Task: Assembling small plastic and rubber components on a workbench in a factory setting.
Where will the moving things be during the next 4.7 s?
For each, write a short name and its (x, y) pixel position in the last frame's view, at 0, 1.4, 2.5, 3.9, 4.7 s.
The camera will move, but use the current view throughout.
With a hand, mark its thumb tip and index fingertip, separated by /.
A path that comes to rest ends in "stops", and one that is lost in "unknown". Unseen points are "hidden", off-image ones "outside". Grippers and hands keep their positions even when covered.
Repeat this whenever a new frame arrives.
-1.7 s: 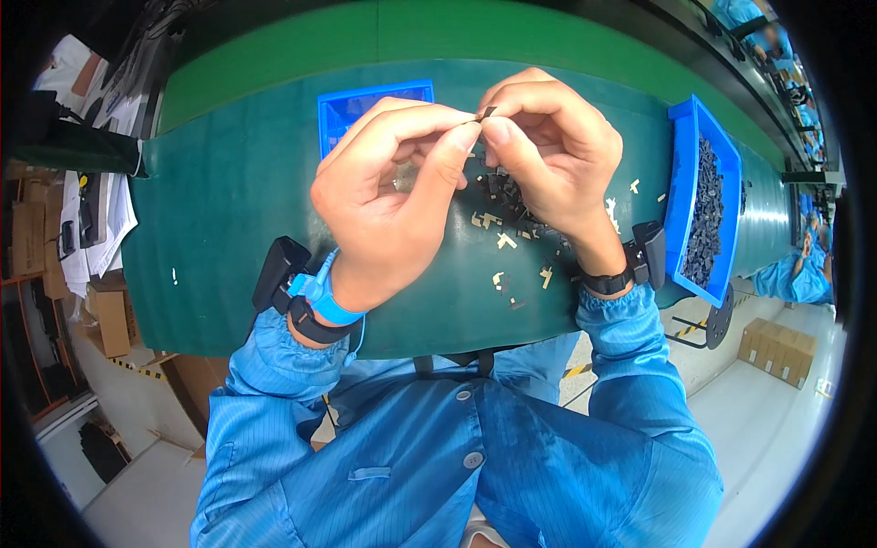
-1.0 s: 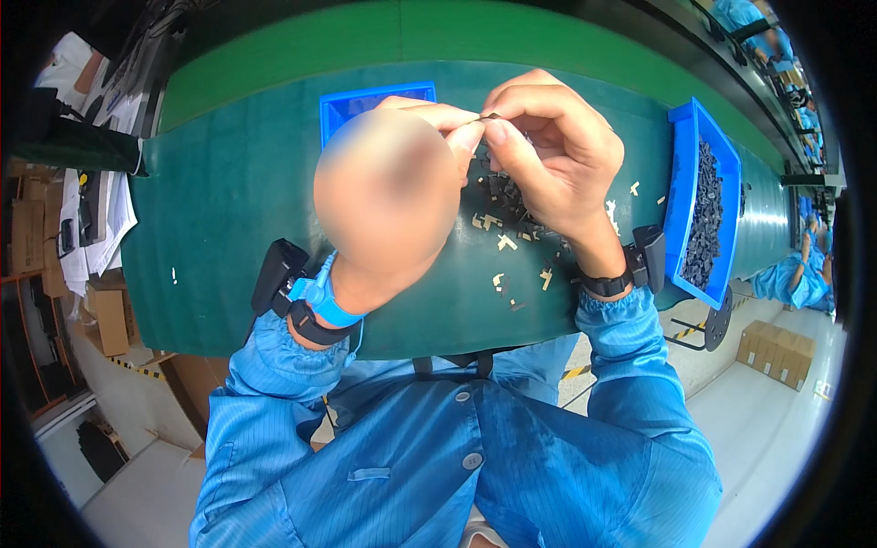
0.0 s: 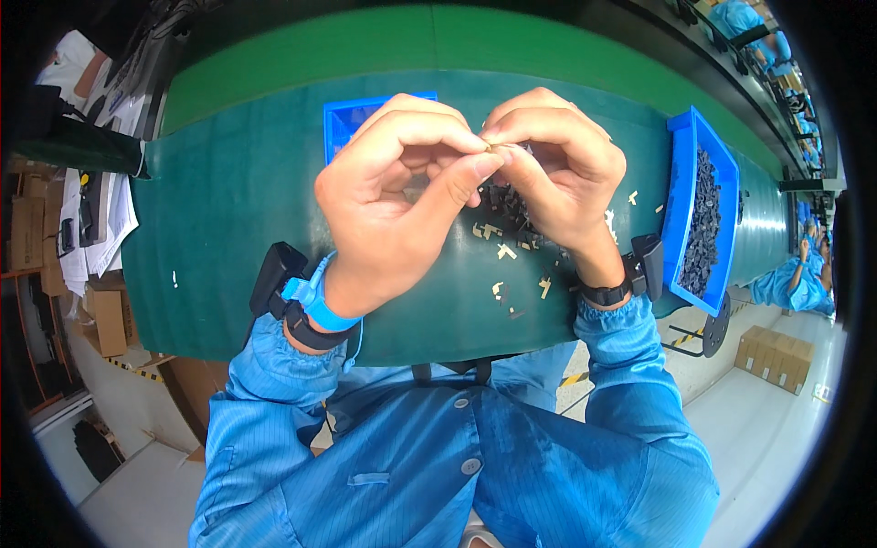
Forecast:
small black adhesive strip: (493, 147) (487, 151) (485, 150) (518, 139) (509, 42)
left hand: (482, 160)/(474, 139) (483, 163)/(468, 142) (484, 163)/(469, 148) (474, 170)/(467, 159) (407, 127)/(415, 119)
right hand: (483, 151)/(487, 132) (482, 154)/(486, 137) (485, 153)/(488, 137) (517, 134)/(515, 117) (514, 81)/(523, 48)

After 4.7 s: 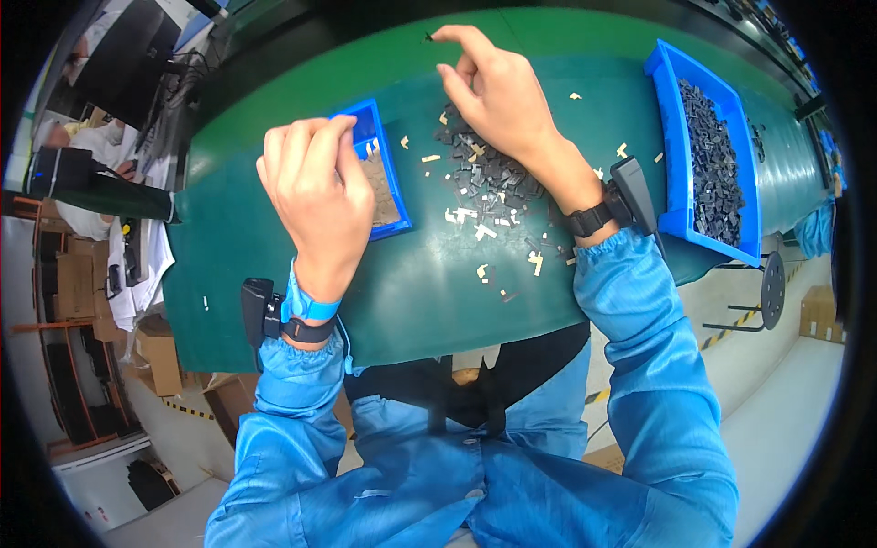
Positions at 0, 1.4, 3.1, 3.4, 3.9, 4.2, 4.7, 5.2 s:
small black adhesive strip: (429, 36) (484, 23) (451, 110) (449, 120) (451, 122) (452, 126) (448, 131) (451, 134)
small black plastic housing: hidden hidden (416, 123) (431, 127) (437, 130) (438, 133) (432, 139) (434, 142)
left hand: (348, 133)/(351, 123) (432, 167)/(433, 132) (408, 142)/(399, 113) (415, 148)/(409, 120) (420, 154)/(413, 127) (424, 156)/(412, 127) (420, 156)/(408, 129) (419, 161)/(410, 135)
right hand: (448, 68)/(443, 36) (472, 124)/(471, 34) (457, 135)/(453, 117) (450, 144)/(454, 132) (448, 146)/(455, 135) (450, 151)/(456, 139) (449, 155)/(452, 147) (450, 152)/(452, 150)

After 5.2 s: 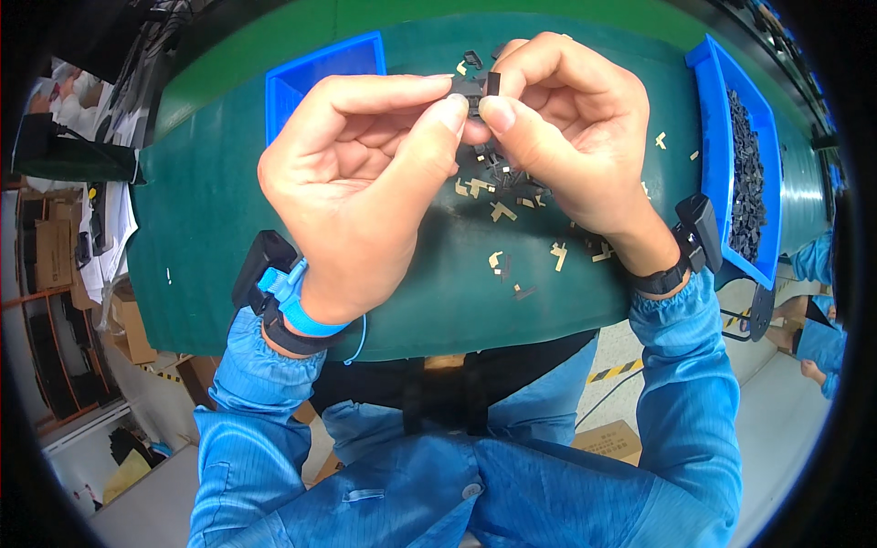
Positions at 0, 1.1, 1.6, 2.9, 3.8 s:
small black adhesive strip: (492, 84) (503, 75) (505, 78) (491, 87) (479, 97)
left hand: (444, 114)/(435, 77) (442, 103)/(445, 58) (443, 105)/(446, 58) (443, 120)/(446, 75) (409, 104)/(442, 76)
right hand: (488, 108)/(492, 105) (502, 96)/(513, 102) (504, 100)/(518, 111) (482, 113)/(482, 103) (483, 128)/(486, 68)

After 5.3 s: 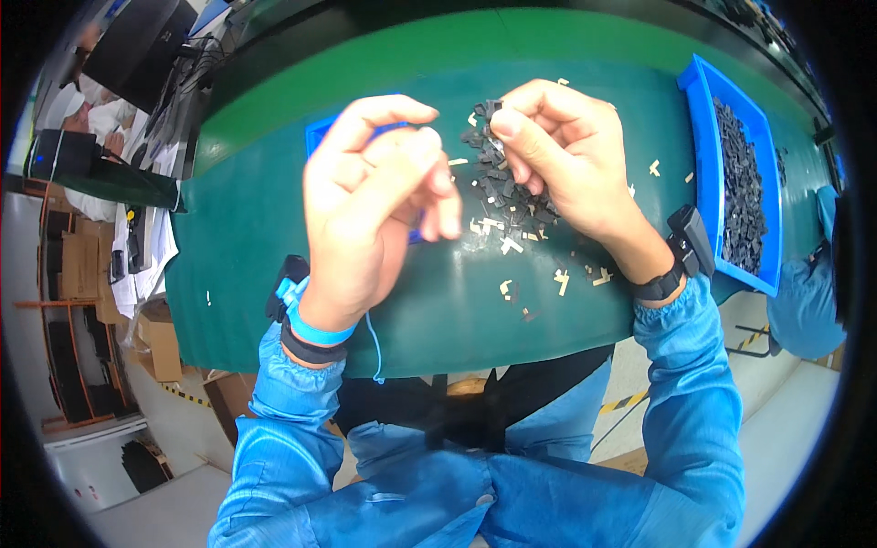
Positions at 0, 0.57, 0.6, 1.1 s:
small black plastic housing: (493, 110) (468, 122) (479, 103) hidden
left hand: (419, 149)/(424, 110) (427, 146)/(420, 119) (401, 137)/(395, 115) (472, 181)/(488, 170)
right hand: (490, 131)/(483, 136) (488, 131)/(487, 124) (492, 117)/(493, 110) (761, 172)/(761, 184)

